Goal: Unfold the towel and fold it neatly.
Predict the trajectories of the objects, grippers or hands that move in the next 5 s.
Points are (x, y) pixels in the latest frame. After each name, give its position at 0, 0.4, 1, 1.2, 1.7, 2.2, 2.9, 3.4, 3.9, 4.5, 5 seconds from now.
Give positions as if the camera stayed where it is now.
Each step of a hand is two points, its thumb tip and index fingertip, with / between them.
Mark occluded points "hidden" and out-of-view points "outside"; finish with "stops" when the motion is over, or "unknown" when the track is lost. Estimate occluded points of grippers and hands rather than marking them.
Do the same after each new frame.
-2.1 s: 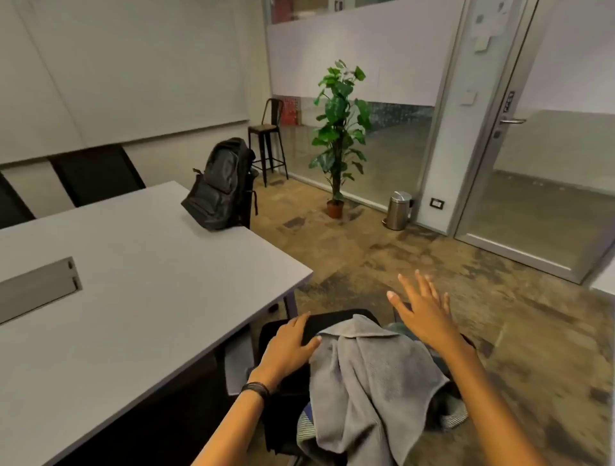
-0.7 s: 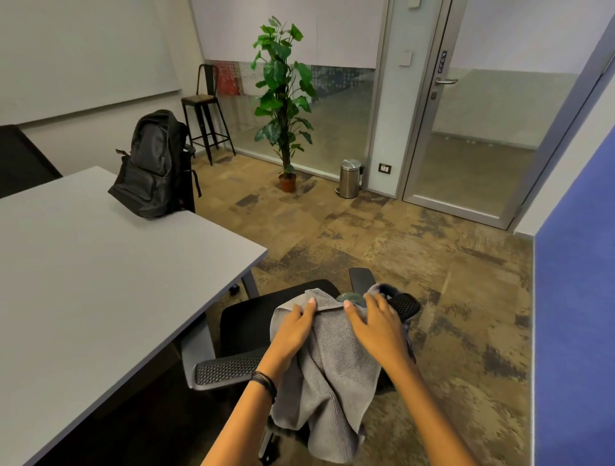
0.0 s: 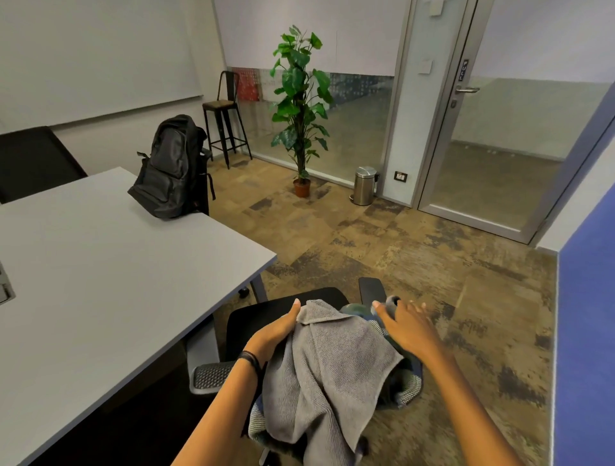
gray towel: (327, 377) (331, 375) (340, 370) (337, 366) (238, 356) (37, 364) outside outside outside outside outside
blue-green plaid cloth: (389, 356) (394, 351) (383, 305) (376, 297) (259, 281) (28, 304) outside outside outside outside outside
left hand: (302, 298)/(316, 313) (321, 291)/(335, 305) (343, 293)/(343, 292) (330, 292)/(323, 280) (244, 276)/(239, 256) (77, 277)/(76, 257) outside outside outside outside outside
right hand: (375, 304)/(395, 309) (351, 299)/(363, 317) (335, 311)/(337, 293) (325, 309)/(333, 278) (248, 294)/(262, 251) (101, 298)/(124, 253) outside outside outside outside outside

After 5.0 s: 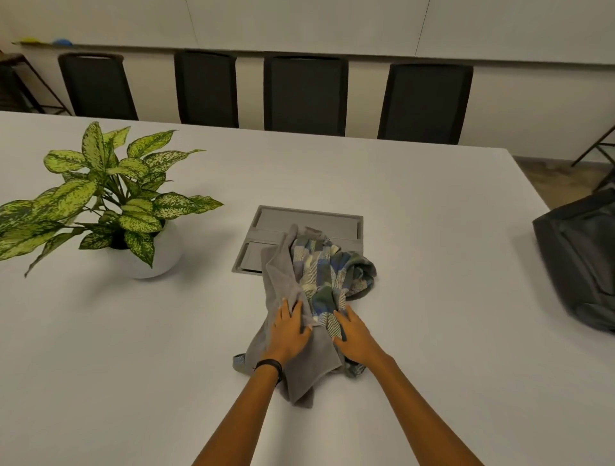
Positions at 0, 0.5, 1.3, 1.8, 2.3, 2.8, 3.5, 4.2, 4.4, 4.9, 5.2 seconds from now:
gray towel: (293, 331) (293, 331) (293, 331) (296, 337) (306, 327) (305, 314) (352, 279) (442, 310) (452, 315) (554, 390) (550, 411)
left hand: (310, 322)/(296, 295) (310, 330)/(295, 296) (306, 340)/(307, 320) (304, 336)/(304, 324) (312, 309)/(312, 302) (299, 274)/(303, 268) (276, 276)/(279, 273) (262, 244)/(262, 242) (262, 249)/(262, 246) (304, 271)/(292, 275) (327, 280)/(329, 298)
right hand: (331, 336)/(337, 305) (334, 335)/(340, 305) (314, 336)/(331, 324) (326, 338)/(327, 327) (328, 307)/(328, 303) (346, 267)/(341, 261) (456, 187)/(452, 176) outside outside outside outside

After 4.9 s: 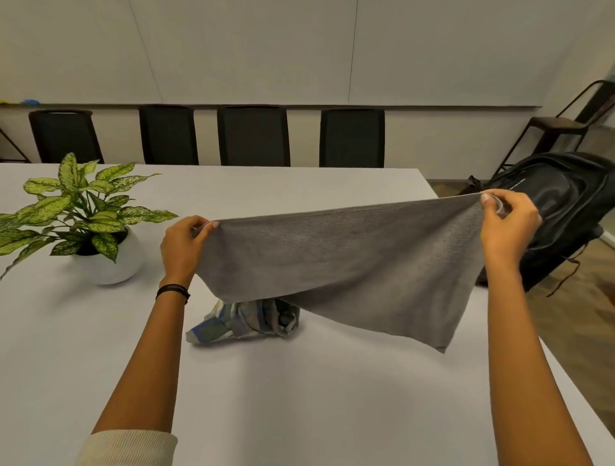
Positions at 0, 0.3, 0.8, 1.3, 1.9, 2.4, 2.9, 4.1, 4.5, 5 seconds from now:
gray towel: (356, 264) (350, 272) (339, 301) (341, 287) (342, 381) (347, 432) (352, 465) (351, 436) stops
left hand: (216, 220)/(211, 227) (223, 215)/(227, 227) (225, 228)/(220, 241) (214, 243)/(214, 256) (227, 353)/(226, 373) outside (245, 424)/(248, 428) (284, 399)/(262, 360) (266, 359)/(253, 349) (246, 347)/(237, 344)
right hand: (488, 194)/(485, 191) (512, 210)/(507, 207) (497, 225)/(491, 223) (511, 242)/(502, 240) (511, 360)/(503, 352) (531, 457)/(521, 447) outside (390, 412)/(399, 374) (399, 377)/(406, 365) (430, 344)/(446, 338)

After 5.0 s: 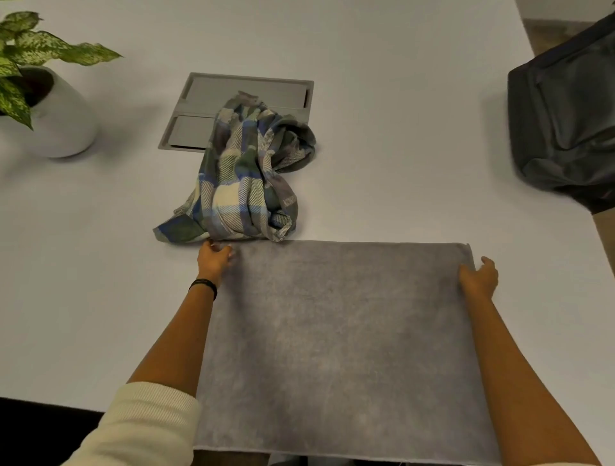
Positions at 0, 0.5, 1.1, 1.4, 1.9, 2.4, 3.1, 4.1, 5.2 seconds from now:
gray towel: (341, 344) (341, 342) (343, 342) (339, 342) (339, 316) (339, 310) (339, 340) stops
left hand: (229, 250)/(220, 244) (230, 237)/(228, 248) (208, 234)/(205, 237) (206, 230)/(200, 235) (193, 215)/(185, 221) (179, 217)/(184, 223) (175, 294)/(173, 280) (182, 380)/(180, 375) (198, 354)/(179, 328)
right hand: (462, 266)/(484, 259) (473, 259)/(471, 262) (496, 246)/(488, 247) (496, 243)/(492, 236) (495, 229)/(491, 226) (501, 236)/(494, 225) (514, 298)/(516, 288) (504, 398)/(510, 392) (486, 388)/(506, 385)

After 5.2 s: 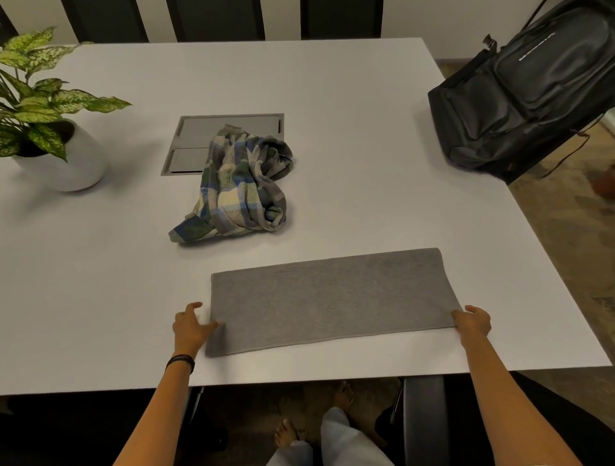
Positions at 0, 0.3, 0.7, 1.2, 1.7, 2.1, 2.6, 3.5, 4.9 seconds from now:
gray towel: (332, 300) (332, 298) (331, 302) (336, 292) (345, 283) (342, 279) (343, 282) (351, 282) (299, 285)
left hand: (220, 324)/(200, 308) (266, 301)/(259, 281) (333, 319)/(331, 272) (348, 321)/(348, 267) (419, 245)/(416, 236) (472, 250)/(458, 251) (448, 244)/(448, 241) (435, 211)/(434, 211) (280, 216)/(281, 216)
right hand: (451, 314)/(467, 311) (448, 315)/(453, 314) (446, 309)/(448, 310) (463, 303)/(463, 304) (456, 285)/(462, 284) (451, 280)/(459, 275) (451, 286)/(457, 280) (455, 282)/(460, 276) (322, 287)/(319, 280)

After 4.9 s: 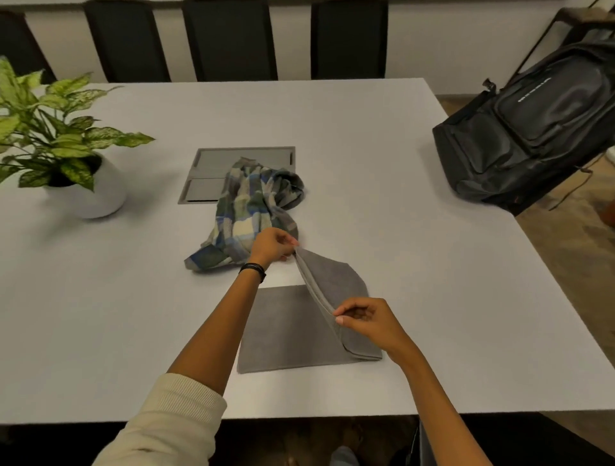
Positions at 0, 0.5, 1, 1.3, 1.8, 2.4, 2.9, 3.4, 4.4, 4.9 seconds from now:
gray towel: (312, 317) (302, 315) (301, 320) (301, 321) (301, 324) (299, 322) (299, 322) (299, 322) (312, 317) (291, 318)
left hand: (294, 248)/(294, 247) (250, 271)/(253, 271) (246, 280)/(246, 281) (244, 285)/(245, 286) (242, 290)/(244, 291) (242, 293)/(249, 282) (312, 338)/(301, 304) (314, 351)/(302, 304) (325, 354)/(311, 296) (287, 268)/(288, 266)
right hand: (337, 320)/(334, 314) (278, 336)/(275, 331) (254, 351)/(253, 350) (249, 357)/(248, 355) (246, 362)/(245, 360) (260, 353)/(248, 357) (339, 317)/(333, 300) (341, 328)/(342, 309) (361, 308)/(353, 292) (311, 301)/(306, 285)

